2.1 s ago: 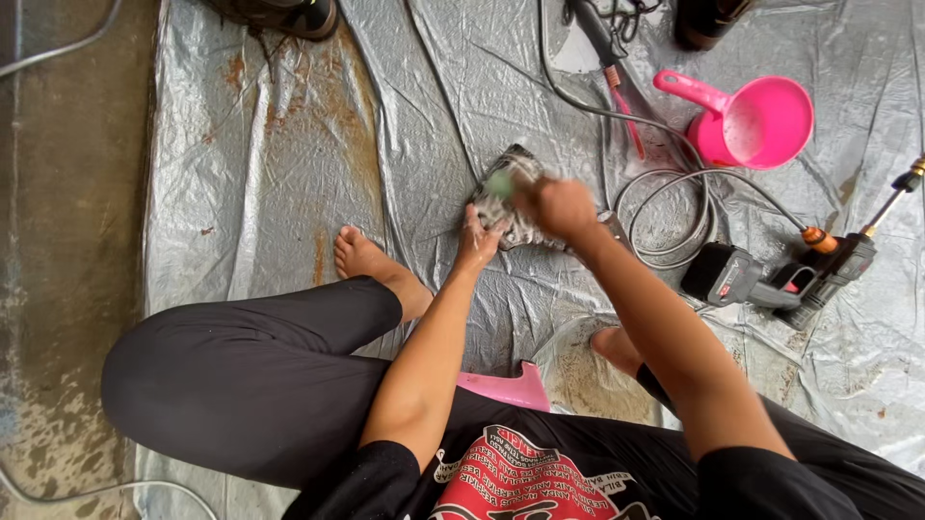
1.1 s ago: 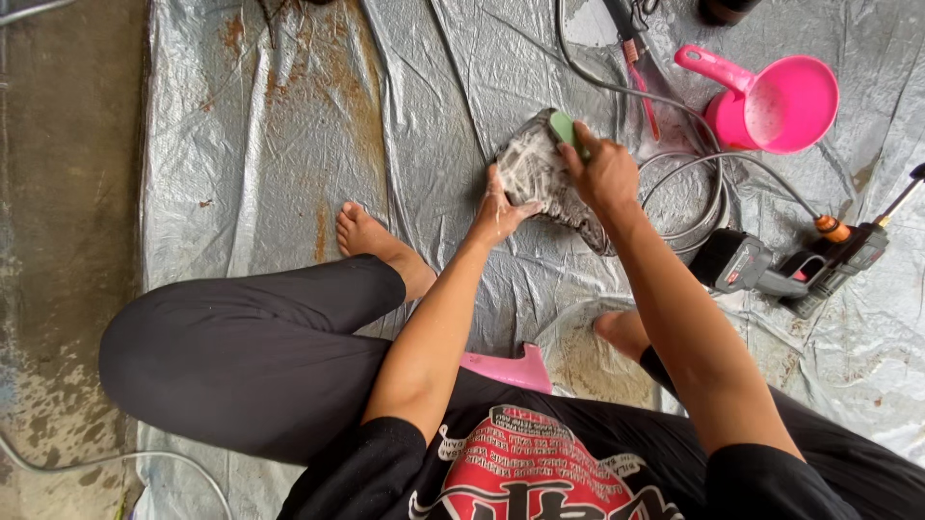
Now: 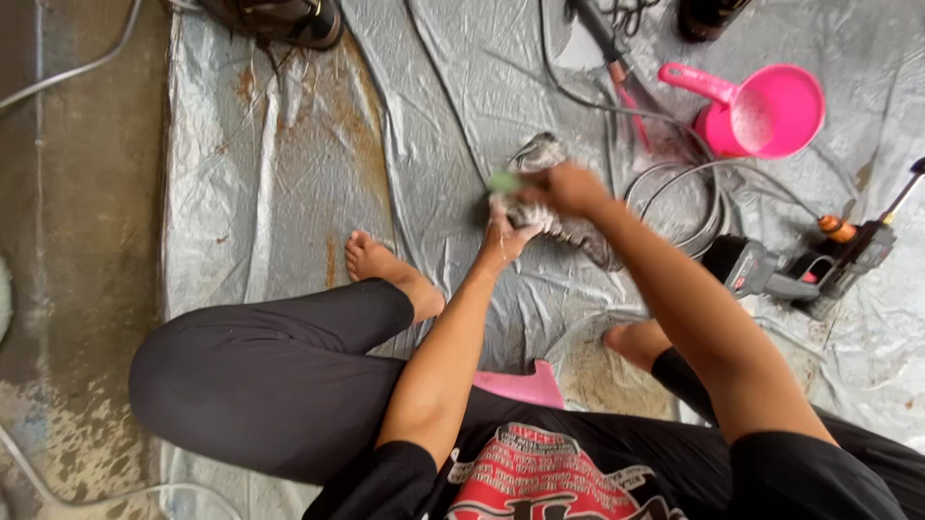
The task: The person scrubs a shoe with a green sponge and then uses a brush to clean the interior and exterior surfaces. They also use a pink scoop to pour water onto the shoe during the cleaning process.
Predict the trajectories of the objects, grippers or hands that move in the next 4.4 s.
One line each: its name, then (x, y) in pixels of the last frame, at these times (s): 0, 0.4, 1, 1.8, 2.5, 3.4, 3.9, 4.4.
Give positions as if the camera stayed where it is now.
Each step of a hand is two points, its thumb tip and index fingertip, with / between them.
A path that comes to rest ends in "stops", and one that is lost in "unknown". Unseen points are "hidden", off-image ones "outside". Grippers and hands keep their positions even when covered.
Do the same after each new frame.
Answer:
soapy hiking shoe: (542, 211) (547, 200) (529, 193) (547, 182) (574, 175) (563, 163) (552, 163) (564, 156)
green scrub brush: (506, 183) (545, 132) (551, 181) (639, 194) (540, 226) (540, 224) (583, 171) (535, 212)
left hand: (538, 225)/(509, 198) (541, 222)/(499, 191) (493, 188)/(504, 189) (496, 201)/(503, 207) (541, 198)/(547, 213) (526, 186)/(547, 207) (544, 223)/(511, 200) (538, 221)/(527, 185)
right hand: (513, 196)/(521, 184) (532, 148)/(542, 141) (548, 201)/(555, 178) (611, 203)/(637, 195) (542, 245)/(547, 212) (547, 244)/(548, 212) (580, 189)/(592, 161) (547, 227)/(540, 201)

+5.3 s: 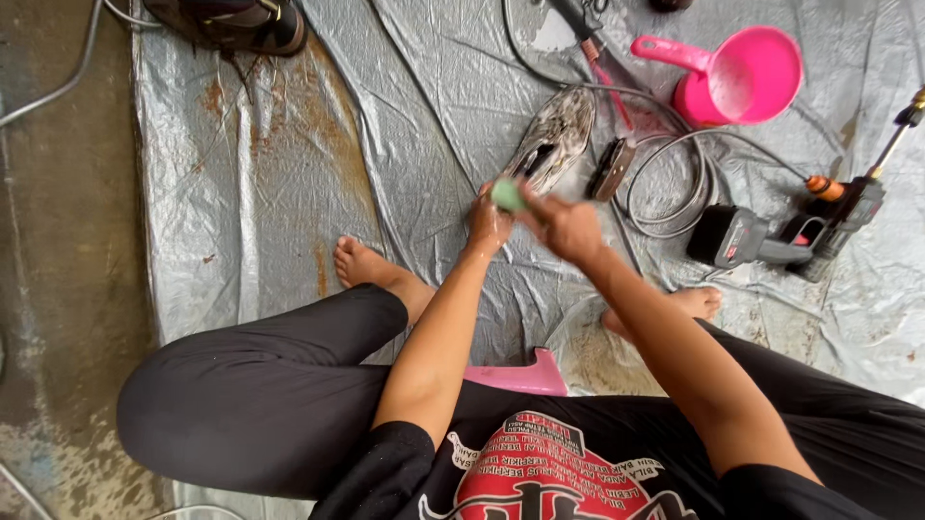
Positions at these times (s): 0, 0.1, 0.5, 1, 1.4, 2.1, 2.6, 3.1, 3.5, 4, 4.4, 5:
soapy hiking shoe: (552, 142) (542, 155) (526, 157) (514, 158) (538, 168) (528, 171) (517, 160) (517, 161) (520, 167) (524, 160) (535, 148) (509, 150)
green scrub brush: (509, 196) (565, 144) (553, 148) (519, 188) (606, 145) (575, 140) (512, 206) (570, 134) (550, 167) (587, 170) (585, 157) (759, 54)
left hand: (527, 207)/(512, 183) (541, 201)/(521, 169) (499, 193)/(487, 188) (487, 186)/(481, 213) (515, 193)/(497, 188) (499, 187)/(490, 191) (486, 180)/(484, 184) (484, 180)/(478, 200) (500, 175)/(487, 197) (485, 171)/(533, 201) (539, 212)/(534, 210) (529, 214)/(483, 189)
right hand: (520, 213)/(515, 187) (559, 165)/(571, 137) (548, 168)/(557, 143) (532, 213)/(531, 196) (597, 163)/(608, 136) (567, 162)/(579, 134) (520, 226)/(514, 198) (561, 159)/(572, 127) (554, 194)/(558, 162) (555, 195)/(574, 192) (556, 174)/(578, 167) (720, 83)/(740, 97)

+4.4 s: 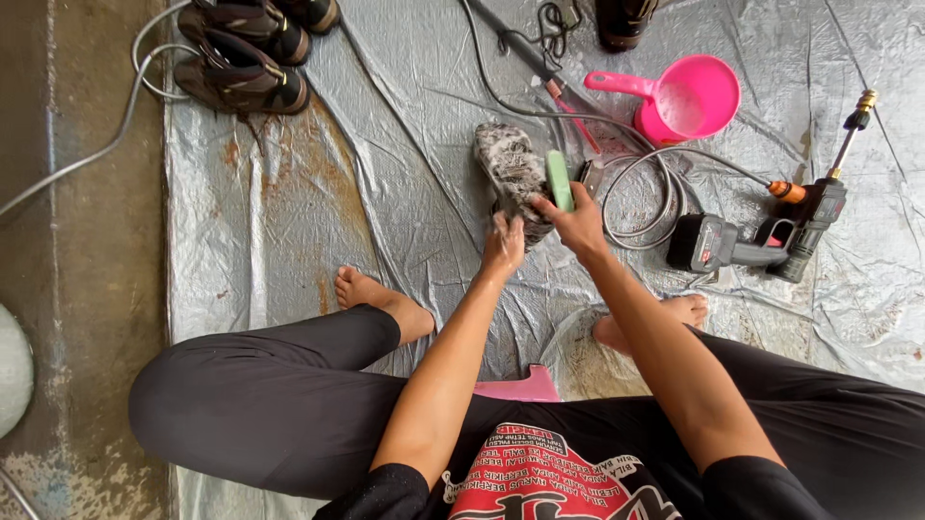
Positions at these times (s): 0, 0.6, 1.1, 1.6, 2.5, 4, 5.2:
soapy hiking shoe: (513, 176) (492, 181) (504, 157) (497, 173) (520, 172) (493, 166) (496, 192)
green scrub brush: (558, 181) (703, 82) (617, 110) (501, 148) (534, 136) (521, 120) (496, 165)
left hand: (522, 233)/(518, 233) (515, 237)/(472, 218) (522, 203)/(487, 179) (519, 179)/(494, 177) (535, 191)/(515, 153) (511, 189)/(463, 143) (499, 212)/(477, 187)
right hand: (533, 197)/(554, 190) (674, 109)/(695, 120) (669, 132)/(673, 122) (518, 180)/(517, 147) (545, 171)/(560, 154) (526, 135)/(526, 110) (522, 175)/(516, 166)

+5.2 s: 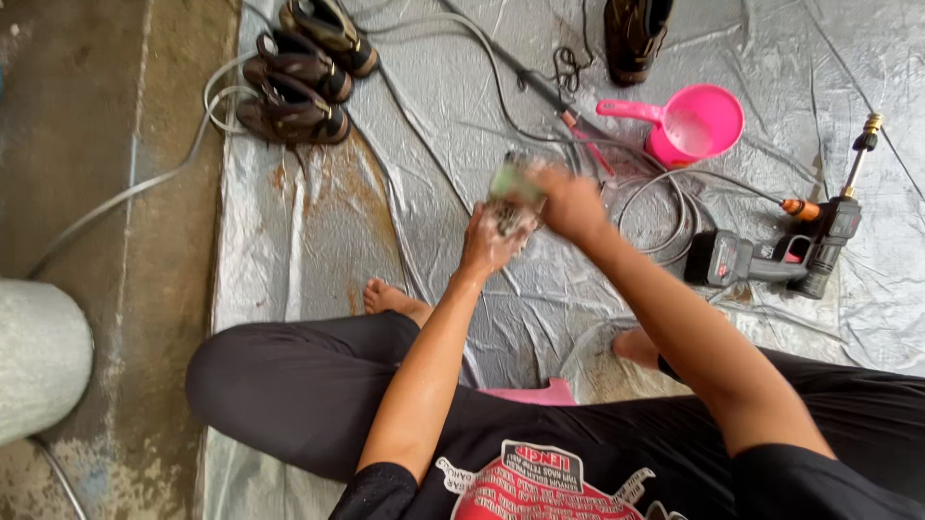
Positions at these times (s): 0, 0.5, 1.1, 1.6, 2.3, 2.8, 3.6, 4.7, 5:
soapy hiking shoe: (515, 211) (552, 172) (543, 218) (526, 194) (501, 195) (503, 181) (531, 190) (538, 173) (533, 208)
green scrub brush: (513, 183) (514, 204) (539, 200) (568, 160) (525, 163) (503, 202) (538, 151) (506, 207) (500, 211)
left hand: (517, 229)/(497, 208) (556, 217)/(533, 185) (563, 224)/(534, 202) (534, 218)/(496, 179) (507, 229)/(469, 162) (510, 222)/(471, 163) (532, 223)/(505, 159) (543, 228)/(519, 196) (564, 233)/(541, 198)
right hand: (537, 192)/(532, 185) (519, 220)/(523, 197) (556, 216)/(557, 195) (556, 171)/(569, 159) (510, 175)/(520, 164) (496, 212)/(504, 196) (531, 173)/(548, 154) (508, 219)/(519, 203) (534, 210)/(548, 193)

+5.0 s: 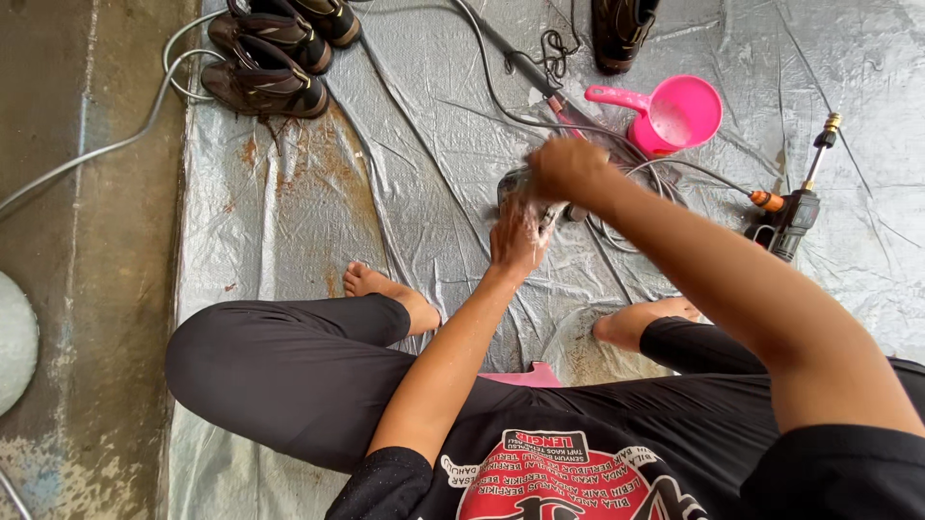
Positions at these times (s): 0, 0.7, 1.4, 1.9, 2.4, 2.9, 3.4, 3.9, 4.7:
soapy hiking shoe: (526, 195) (506, 176) (454, 208) (468, 224) (470, 222) (477, 226) (475, 230) (472, 209) (481, 222)
green scrub brush: (496, 197) (480, 208) (470, 195) (512, 197) (492, 211) (501, 188) (498, 199) (478, 227) (513, 198)
left hand: (556, 221)/(534, 185) (509, 191)/(466, 158) (468, 214)/(420, 189) (445, 192)/(413, 205) (443, 189)/(428, 204) (451, 206)/(439, 194) (460, 195)/(439, 202) (441, 188)/(419, 206) (460, 197)/(427, 213)
right hand: (527, 197)/(541, 180) (478, 222)/(479, 197) (454, 203)/(469, 196) (500, 198)/(512, 207) (475, 216)/(488, 212) (489, 193)/(501, 191) (488, 209)/(502, 203) (471, 239)/(484, 223) (503, 194)/(520, 203)

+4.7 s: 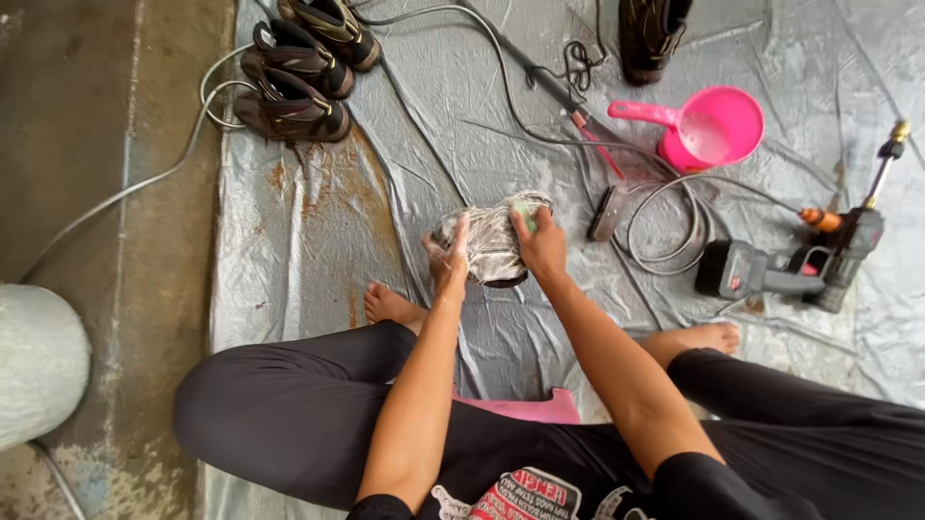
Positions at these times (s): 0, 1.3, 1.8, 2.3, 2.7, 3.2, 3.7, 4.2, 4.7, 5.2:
soapy hiking shoe: (491, 240) (491, 238) (487, 238) (487, 237) (514, 249) (516, 243) (514, 243) (507, 237) (508, 244) (512, 237)
green scrub brush: (525, 215) (543, 195) (645, 116) (615, 137) (593, 153) (524, 214) (521, 220) (524, 199) (516, 208) (525, 204)
left hand: (466, 219)/(435, 233) (454, 225)/(439, 243) (450, 272)/(450, 291) (495, 204)/(460, 206) (510, 248)/(493, 221) (517, 242)/(506, 234) (511, 232)/(506, 231) (495, 227)/(485, 226) (494, 227)/(493, 230) (494, 218)/(492, 225)
right hand: (513, 212)/(533, 219) (528, 197)/(549, 199) (621, 123)/(655, 106) (683, 131)/(683, 137) (589, 171)/(605, 157) (523, 224)/(532, 211) (520, 231)/(526, 218) (521, 209)/(532, 200) (524, 226)/(527, 210) (534, 210)/(539, 205)

